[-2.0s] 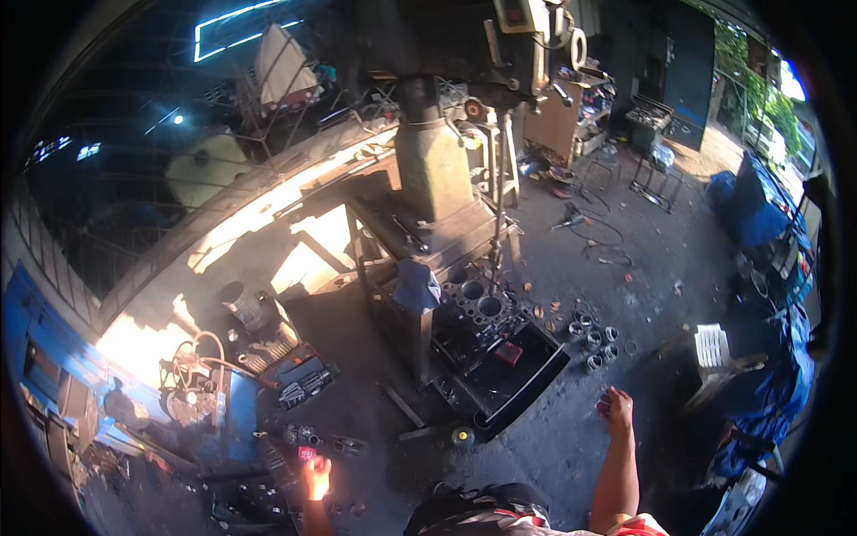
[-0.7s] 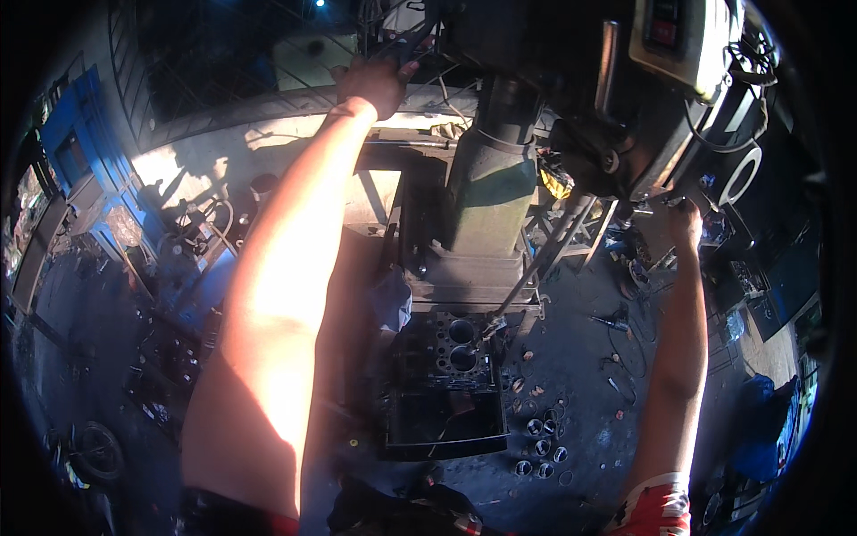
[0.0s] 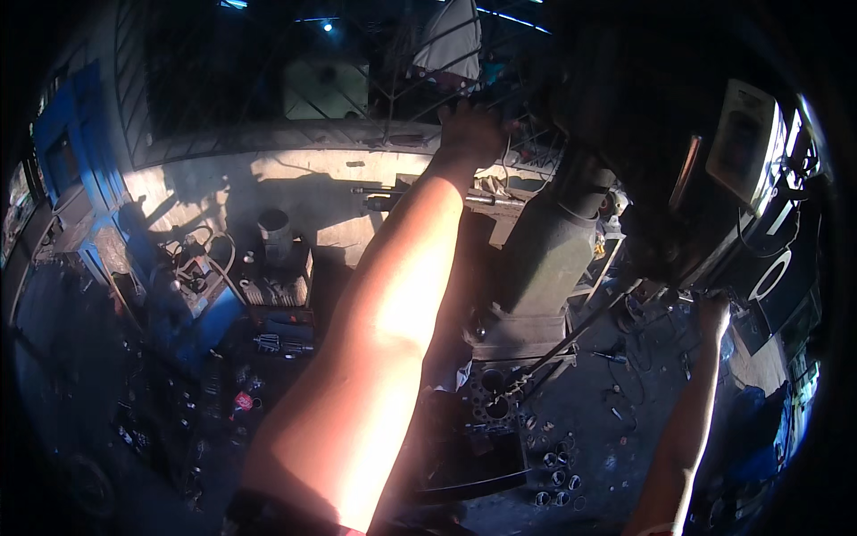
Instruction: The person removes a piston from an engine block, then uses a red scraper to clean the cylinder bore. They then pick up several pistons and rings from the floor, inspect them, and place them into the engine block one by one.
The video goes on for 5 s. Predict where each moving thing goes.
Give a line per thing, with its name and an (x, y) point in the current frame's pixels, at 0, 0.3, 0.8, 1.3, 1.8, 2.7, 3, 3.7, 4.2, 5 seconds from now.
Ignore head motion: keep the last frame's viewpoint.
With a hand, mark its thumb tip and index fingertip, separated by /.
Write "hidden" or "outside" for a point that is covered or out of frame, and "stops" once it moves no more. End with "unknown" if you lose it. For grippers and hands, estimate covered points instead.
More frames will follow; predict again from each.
right hand: (706, 288)/(712, 287) (707, 301)/(713, 305) (707, 310)/(714, 314) (705, 312)/(714, 311) (705, 309)/(713, 314) (707, 311)/(715, 314) stops

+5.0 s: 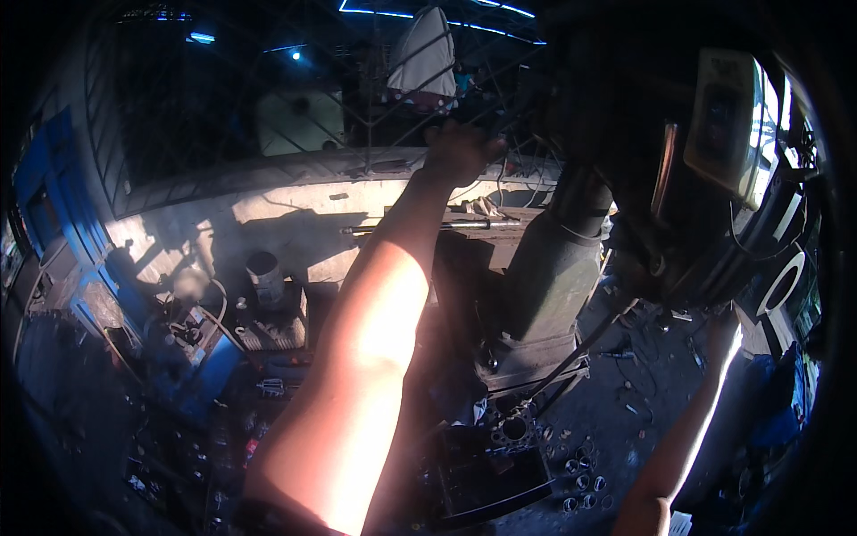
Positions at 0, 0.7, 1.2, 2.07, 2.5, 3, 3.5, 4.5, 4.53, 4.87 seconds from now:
drill press head with feed handle and honing shaft: (706, 188) (705, 187) (694, 185) (689, 212) (683, 212) (682, 201) (674, 175) (661, 223) (690, 153) (690, 153)
left hand: (502, 143)/(479, 147) (500, 144)/(480, 139) (490, 140)/(475, 134) (487, 126)/(467, 132) (484, 122)/(468, 128) (489, 131)/(471, 115) (481, 133)/(474, 123) (459, 369)/(450, 355) (458, 387)/(452, 372) (455, 395)/(450, 385)
right hand: (716, 312)/(725, 307) (715, 307)/(724, 306) (710, 312)/(719, 317) (711, 314)/(723, 331) (709, 321)/(723, 339) (706, 326)/(720, 348) (699, 330)/(714, 341) (693, 358)/(715, 346) (694, 365)/(715, 353) (562, 471)/(566, 467)

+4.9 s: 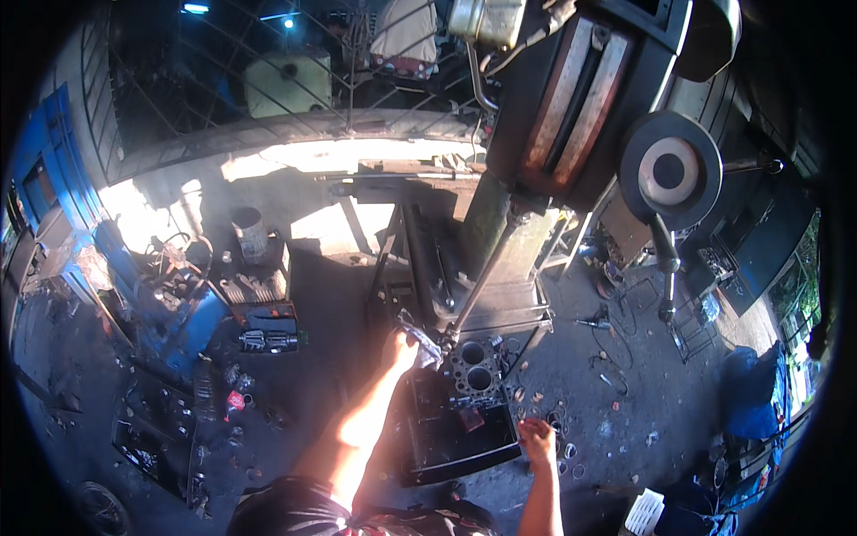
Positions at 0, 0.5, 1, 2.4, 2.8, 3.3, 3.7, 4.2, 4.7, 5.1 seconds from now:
blue-grey cloth rag: (420, 344) (365, 423) (356, 437) (432, 496) (331, 494) (273, 520) (308, 516) (302, 503) (268, 478) (289, 498)
left hand: (417, 337)/(412, 327) (398, 406)/(398, 390) (351, 440)/(373, 422) (436, 472)/(444, 474) (313, 459)/(340, 457) (290, 490)/(315, 493) (330, 491)/(342, 489) (301, 452)/(309, 479) (237, 437)/(271, 424) (294, 462)/(311, 431)
right hand: (520, 421)/(525, 419) (435, 374)/(380, 367) (400, 433)/(381, 435) (434, 473)/(399, 487) (359, 478)/(337, 474) (381, 500)/(315, 495) (384, 496)/(343, 490) (398, 502)/(318, 478) (404, 487)/(332, 445) (295, 489)/(311, 449)

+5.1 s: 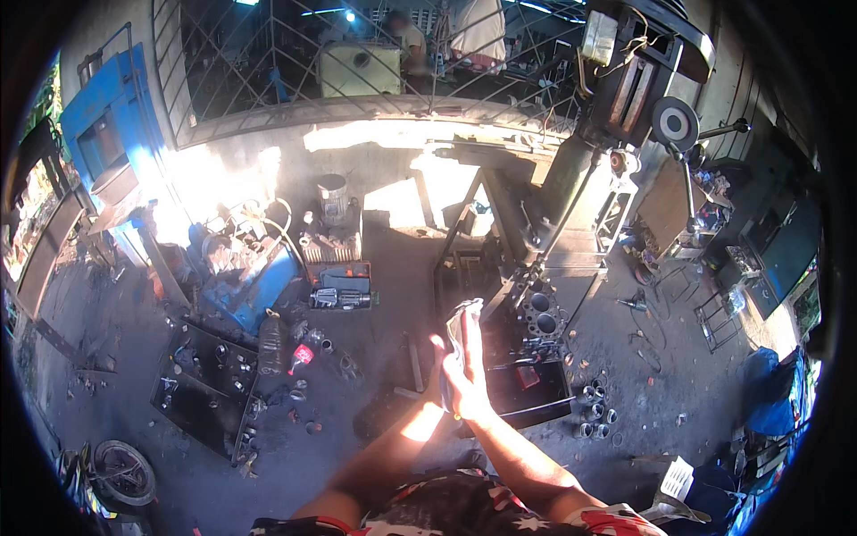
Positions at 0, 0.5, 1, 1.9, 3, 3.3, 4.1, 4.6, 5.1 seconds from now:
blue-grey cloth rag: (457, 348) (453, 349) (465, 346) (501, 347) (528, 335) (501, 322) (520, 350) (522, 377) (476, 358)
left hand: (433, 345)/(450, 316) (442, 352)/(449, 321) (474, 372)/(492, 356) (521, 409)/(502, 341) (518, 379)/(523, 323) (518, 375)/(517, 319) (527, 392)/(528, 361) (501, 397)/(507, 379) (449, 341)/(461, 337)
right hand: (447, 356)/(468, 313) (447, 350)/(462, 312) (446, 360)/(464, 351) (502, 329)/(501, 333) (562, 317)/(541, 304) (499, 335)/(518, 297) (507, 353)/(520, 335) (544, 362)/(543, 355) (510, 378)/(493, 373)

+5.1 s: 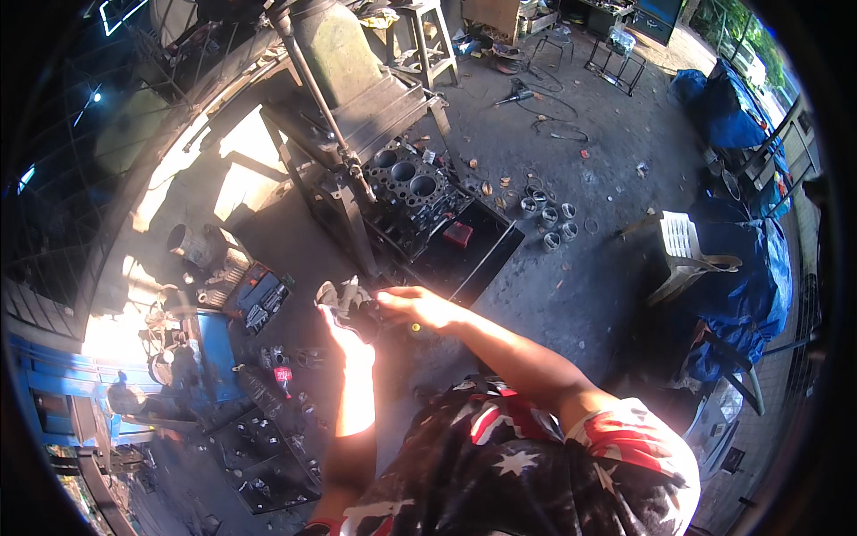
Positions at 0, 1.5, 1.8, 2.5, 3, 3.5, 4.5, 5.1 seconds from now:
blue-grey cloth rag: (345, 303) (329, 180) (329, 180) (329, 180) hidden hidden hidden hidden
left hand: (312, 307)/(327, 288) (312, 246)/(318, 247) (342, 329)/(348, 336) (424, 422)/(426, 424) (445, 415)/(446, 418) (405, 396)/(405, 400) (445, 234)/(440, 231) (466, 236)/(465, 232)
right hand: (384, 300)/(379, 296) (585, 427)/(583, 432) (581, 395)/(580, 398) (478, 174)/(453, 175) (458, 155)/(437, 170) (483, 204)/(486, 202) (488, 230)/(484, 226) (481, 231)/(471, 219)

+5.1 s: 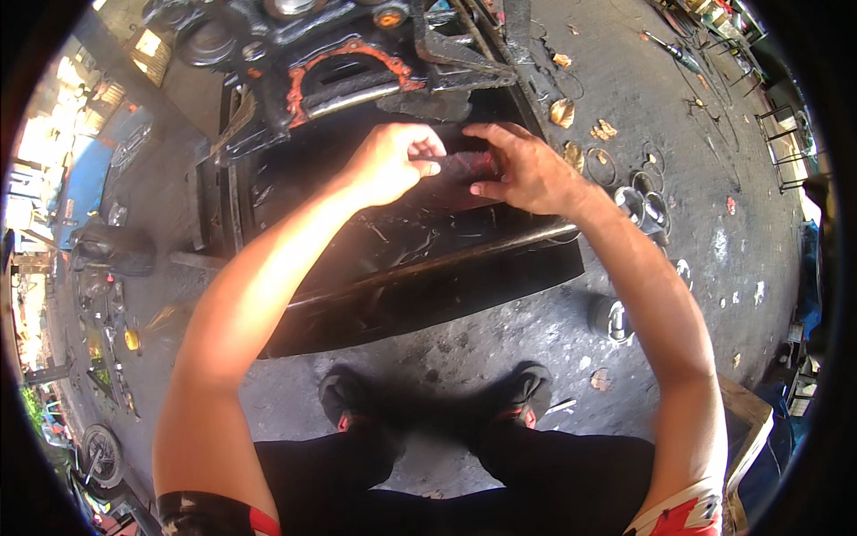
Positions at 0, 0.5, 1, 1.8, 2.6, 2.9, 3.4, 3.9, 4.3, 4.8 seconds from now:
red cut plastic container: (462, 178) (455, 160) (450, 160) (420, 127) (406, 101) (446, 193) (474, 264) (455, 211) (427, 160) (483, 115)
dark sandpaper strip: hidden hidden hidden (384, 196) (368, 175) (354, 159) (346, 152) (336, 151) (371, 169) (420, 166)
left hand: (434, 171)/(437, 158) (337, 211)/(338, 170) (346, 197)/(333, 169) (375, 149)/(391, 135) (369, 139)/(370, 129) (345, 127)/(353, 113) (336, 116)/(341, 105) (329, 119)/(338, 104) (369, 130)/(377, 120) (422, 118)/(432, 108)
right hand: (480, 181)/(472, 131) (491, 194)/(474, 149) (490, 190)/(465, 146) (460, 147)/(404, 99) (449, 123)/(409, 82) (469, 204)/(443, 169) (477, 254)/(459, 243) (468, 203)/(469, 188) (450, 167)/(454, 121) (458, 84)/(472, 54)

